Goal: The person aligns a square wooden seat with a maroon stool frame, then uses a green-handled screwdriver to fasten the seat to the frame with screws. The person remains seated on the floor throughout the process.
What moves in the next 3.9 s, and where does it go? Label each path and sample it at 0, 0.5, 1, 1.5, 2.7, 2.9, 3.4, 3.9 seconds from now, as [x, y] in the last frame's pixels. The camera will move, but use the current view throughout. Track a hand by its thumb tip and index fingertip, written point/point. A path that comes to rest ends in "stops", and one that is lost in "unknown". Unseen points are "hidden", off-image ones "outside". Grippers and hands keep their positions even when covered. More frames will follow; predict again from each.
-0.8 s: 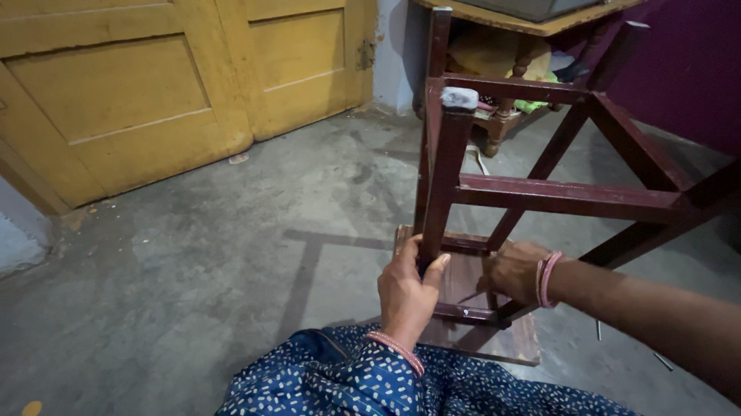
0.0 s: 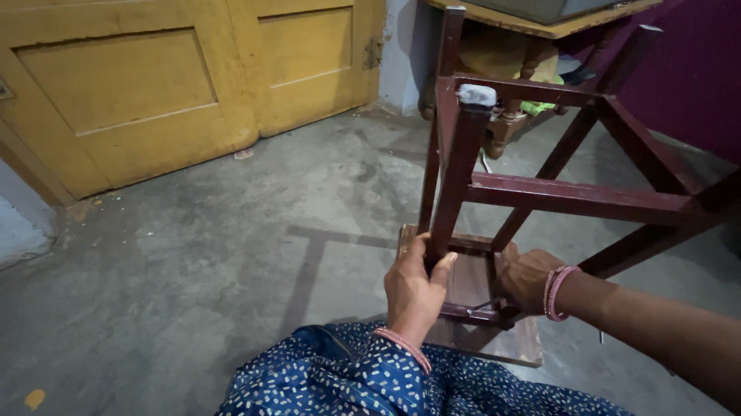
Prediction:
green-handled screwdriver: [489, 303] [488, 303] [485, 301] [478, 305] [476, 303] stops
right hand: [509, 293]/[506, 258] [508, 302]/[523, 293] [507, 294]/[506, 292] [505, 323]/[494, 302] [500, 304]/[486, 290] [496, 304]/[487, 290] [496, 313]/[493, 293] [484, 292]/[488, 291]

